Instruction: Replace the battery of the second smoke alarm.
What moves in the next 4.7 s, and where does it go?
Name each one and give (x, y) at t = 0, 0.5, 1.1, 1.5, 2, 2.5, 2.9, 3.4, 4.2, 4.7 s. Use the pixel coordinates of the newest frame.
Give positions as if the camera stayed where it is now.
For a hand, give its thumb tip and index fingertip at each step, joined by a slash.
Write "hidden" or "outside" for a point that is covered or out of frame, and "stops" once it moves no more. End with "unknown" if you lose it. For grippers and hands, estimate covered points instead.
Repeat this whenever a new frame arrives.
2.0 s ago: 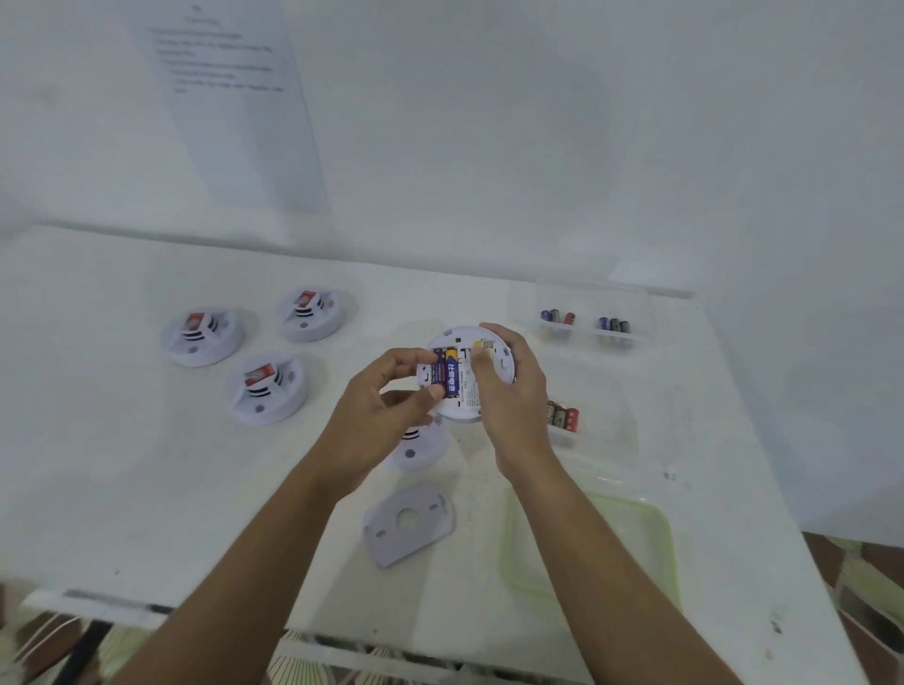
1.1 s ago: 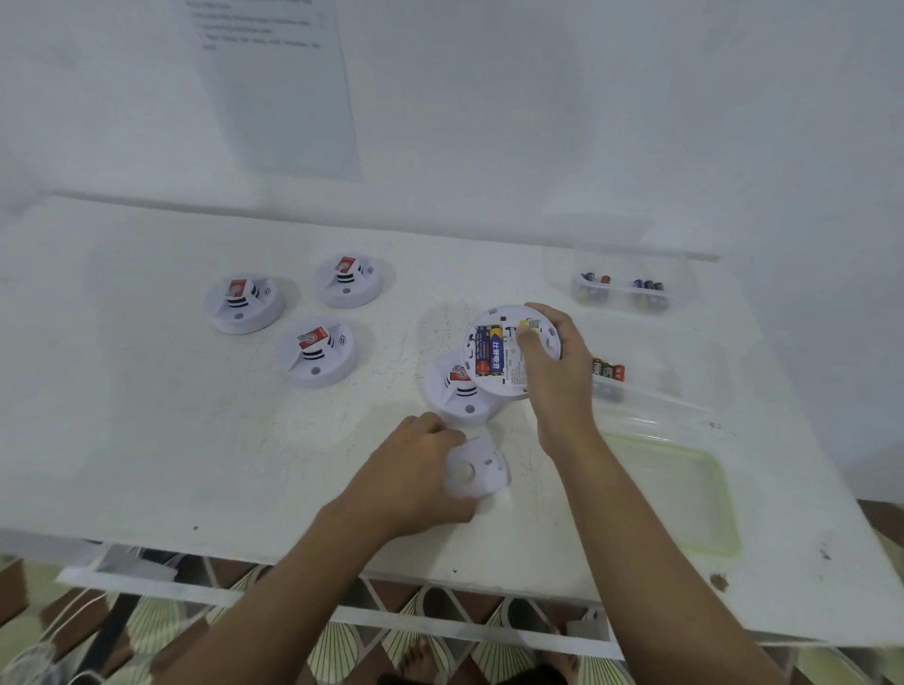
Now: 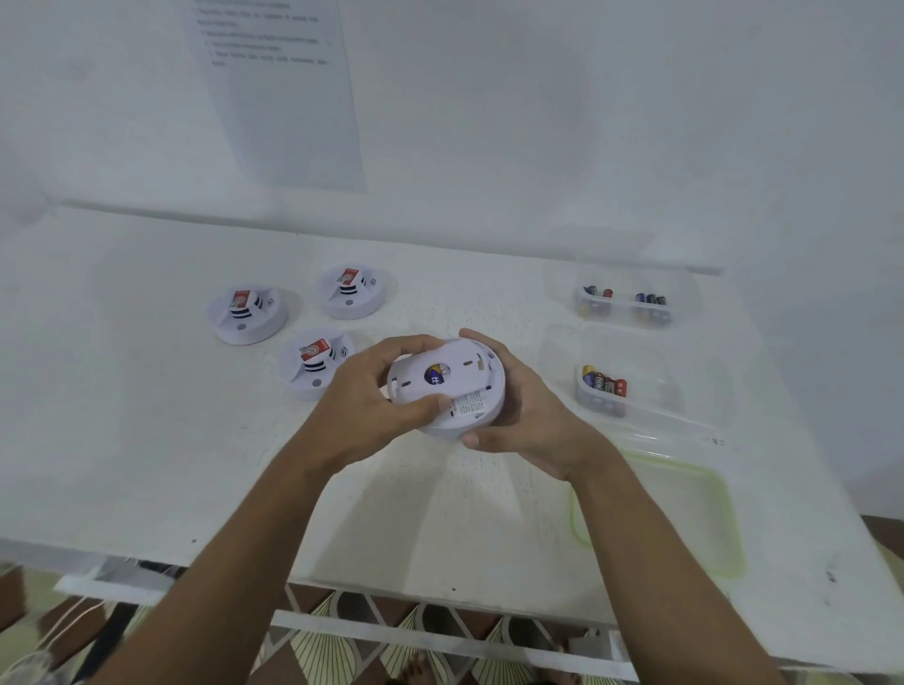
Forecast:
round white smoke alarm: (455, 387) (446, 379) (453, 377) (454, 388) (460, 381) (449, 359) (438, 361) stops
white mounting plate: (438, 374) (438, 371) (447, 372) (450, 382) (458, 375) hidden hidden hidden hidden hidden
left hand: (447, 399)/(439, 346) (448, 399)/(436, 341) (446, 402)/(450, 336) (448, 411)/(459, 342) (453, 406)/(460, 341) (424, 376)/(423, 341) (436, 380)/(411, 318) (438, 393)/(412, 322) (439, 397)/(412, 325) (437, 388)/(420, 325)
right hand: (457, 443)/(453, 344) (448, 434)/(449, 335) (466, 433)/(450, 341) (470, 444)/(448, 350) (474, 437)/(449, 345) (474, 347)/(454, 325) (468, 345)/(457, 337) stops

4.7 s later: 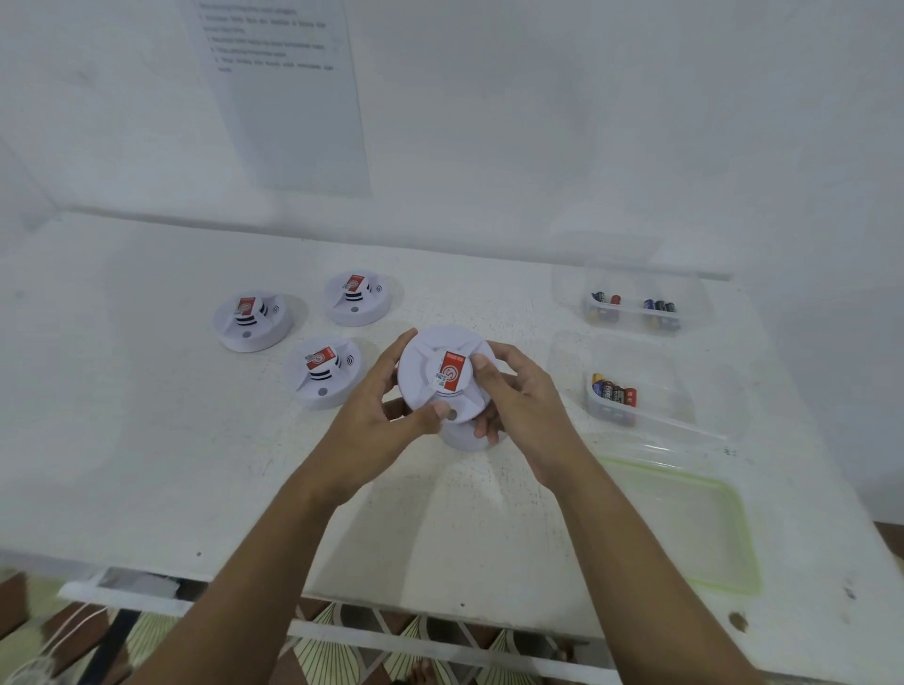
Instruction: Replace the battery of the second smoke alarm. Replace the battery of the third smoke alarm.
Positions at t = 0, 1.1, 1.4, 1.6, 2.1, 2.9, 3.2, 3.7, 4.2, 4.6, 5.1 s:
round white smoke alarm: (448, 373) (455, 342) (469, 328) (476, 318) (489, 305) (489, 289) (489, 291) (491, 307) stops
left hand: (446, 398)/(429, 334) (432, 350)/(423, 297) (449, 338)/(438, 285) (458, 326)/(448, 274) (485, 326)/(464, 277) (492, 304)/(462, 256) (493, 301)/(472, 266) (485, 312)/(473, 314) (480, 301)/(464, 280) (351, 347)/(359, 331) (262, 405)/(252, 386)
right hand: (478, 353)/(464, 349) (472, 338)/(476, 307) (489, 325)/(488, 297) (498, 315)/(498, 290) (515, 294)/(518, 278) (512, 284)/(522, 266) (512, 284)/(523, 275) (514, 312)/(520, 320) (501, 313)/(520, 284) (424, 330)/(418, 299) (298, 395)/(324, 326)

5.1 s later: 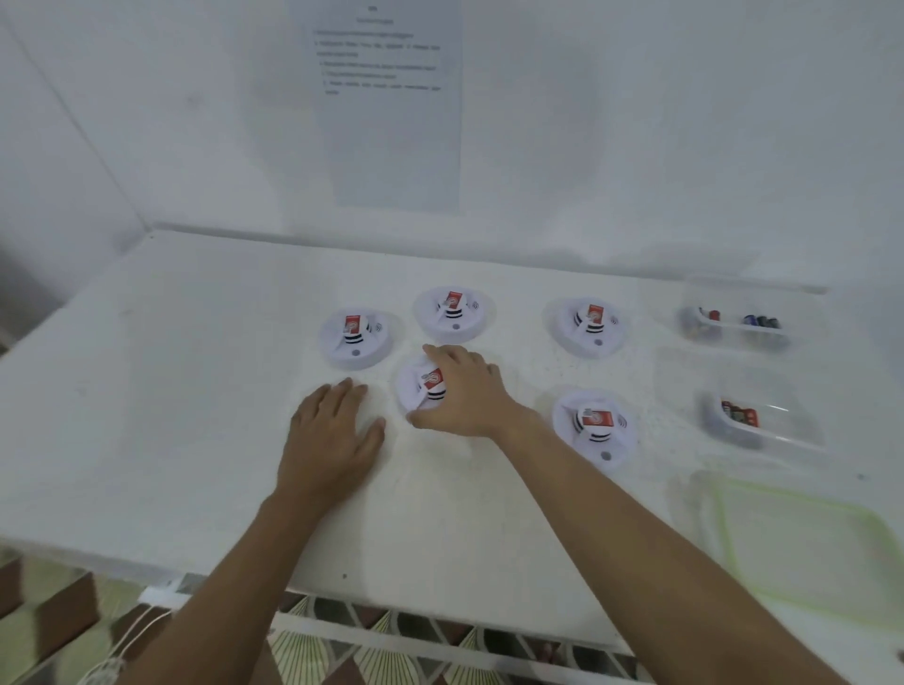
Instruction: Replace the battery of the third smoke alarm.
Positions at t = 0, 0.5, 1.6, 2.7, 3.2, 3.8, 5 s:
round white smoke alarm: (432, 386) (441, 393) (655, 450) (660, 475) (649, 472) (638, 464) (658, 432)
white mounting plate: hidden hidden (627, 430) (628, 457) (622, 457) (603, 452) (506, 486)
left hand: (377, 426)/(358, 405) (372, 423)/(353, 401) (621, 449)/(610, 429) (672, 515)/(633, 445) (657, 519)/(628, 436) (625, 508)/(605, 443) (641, 458)/(652, 438)
right hand: (410, 416)/(428, 345) (417, 429)/(437, 360) (660, 526)/(650, 407) (676, 543)/(652, 430) (656, 536)/(634, 427) (642, 524)/(631, 420) (694, 424)/(685, 400)

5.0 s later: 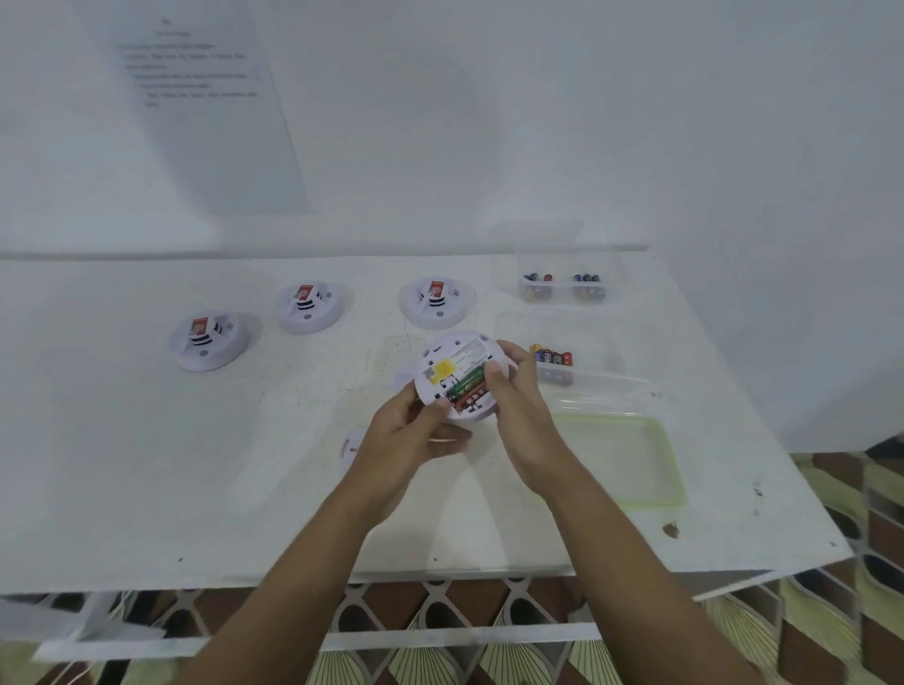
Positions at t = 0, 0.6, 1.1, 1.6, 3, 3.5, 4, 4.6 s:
round white smoke alarm: (462, 376) (523, 393) (595, 390) (644, 373) (693, 356) (706, 357) (706, 369) (697, 371)
green AA battery: (465, 384) (505, 392) (575, 391) (625, 373) (583, 365) hidden hidden hidden
red AA battery: (470, 397) (495, 399) (575, 394) (624, 377) (675, 352) (687, 357) (691, 378) (672, 381)
left hand: (443, 399)/(457, 381) (495, 355)/(498, 349) (558, 376)/(573, 372) (610, 347)/(624, 353) (591, 347)/(593, 338) (662, 370)/(674, 354) (677, 376)/(681, 371) (675, 396)/(669, 374)
right hand: (487, 364)/(486, 346) (542, 366)/(533, 347) (610, 360)/(603, 343) (662, 342)/(653, 326) (719, 330)/(711, 319) (728, 326)/(717, 314) (726, 334)/(710, 324) (714, 334)/(701, 327)

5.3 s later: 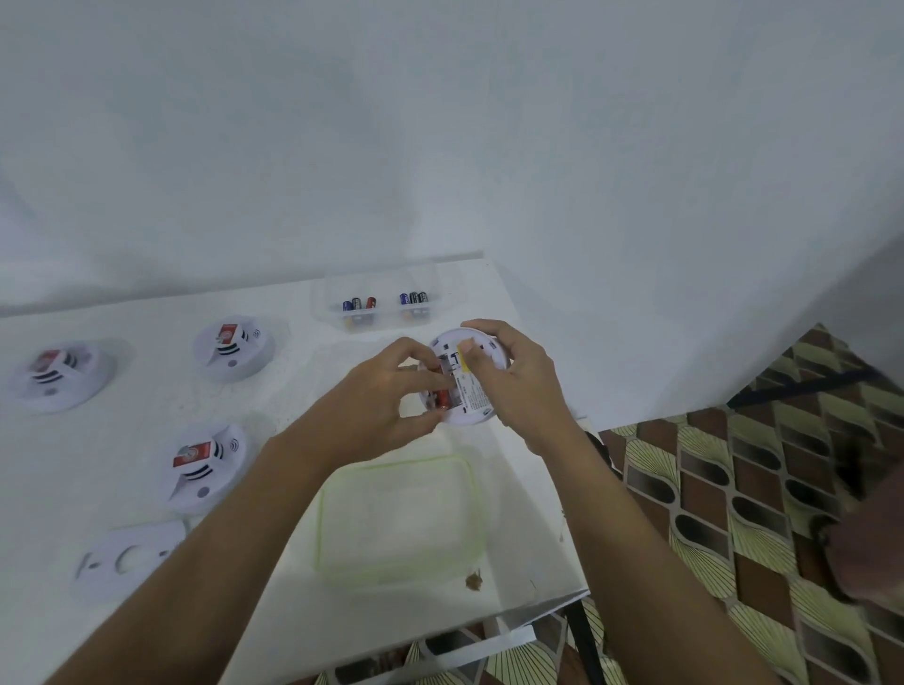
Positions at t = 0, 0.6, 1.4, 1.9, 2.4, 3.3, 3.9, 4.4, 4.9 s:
round white smoke alarm: (465, 376) (471, 335) (453, 328) (454, 310) (464, 306) (459, 306) (453, 303) (464, 296) (462, 302)
red AA battery: (439, 395) (400, 363) (400, 400) stops
blue and yellow AA battery: (404, 299) (404, 299) (404, 299) (404, 299) (402, 294) (437, 286) (439, 303) (451, 293) (450, 299)
left hand: (443, 410)/(454, 387) (400, 337)/(401, 343) (414, 366)/(405, 362) (399, 279)/(401, 275) (401, 305)/(403, 296) (438, 277)/(434, 268) (433, 300)/(442, 288) (402, 271)/(408, 264) (402, 301)/(419, 295)
right hand: (467, 336)/(462, 326) (479, 307)/(478, 292) (462, 301)/(460, 288) (466, 283)/(465, 272) (477, 283)/(477, 270) (474, 278)/(470, 266) (468, 271)/(464, 260) (480, 269)/(476, 261) (478, 277)/(474, 267)

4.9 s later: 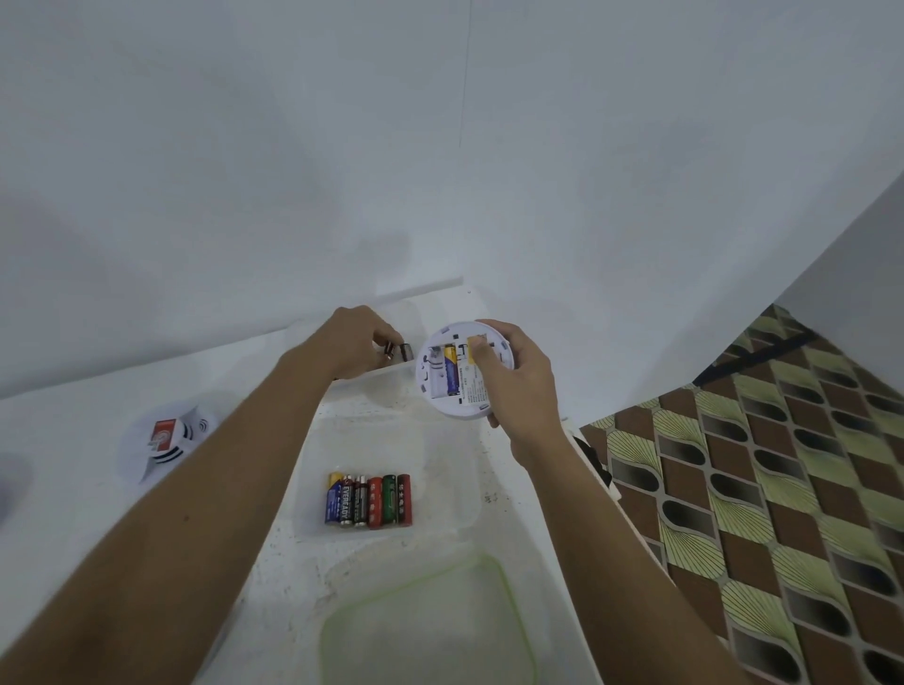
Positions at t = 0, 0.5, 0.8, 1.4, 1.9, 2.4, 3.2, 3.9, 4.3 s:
round white smoke alarm: (465, 369) (472, 373) (490, 376) (486, 422) (480, 505) (403, 585) (193, 644) outside outside
blue and yellow AA battery: (451, 370) (457, 374) (475, 377) (471, 432) (468, 532) (385, 629) outside outside hidden
black and silver AA battery: (394, 352) (401, 324) (449, 367) (453, 432) (442, 516) (359, 601) (139, 669) outside hidden
left hand: (382, 358)/(400, 347) (392, 319)/(401, 313) (434, 366)/(446, 355) (465, 456)/(458, 387) (456, 543)/(452, 462) (367, 618)/(361, 538) outside outside outside
right hand: (481, 337)/(474, 325) (490, 342)/(485, 329) (511, 345)/(508, 331) (501, 381)/(496, 372) (491, 453)/(483, 447) (421, 557)/(403, 516) (211, 614)/(185, 573) outside/(27, 678) outside

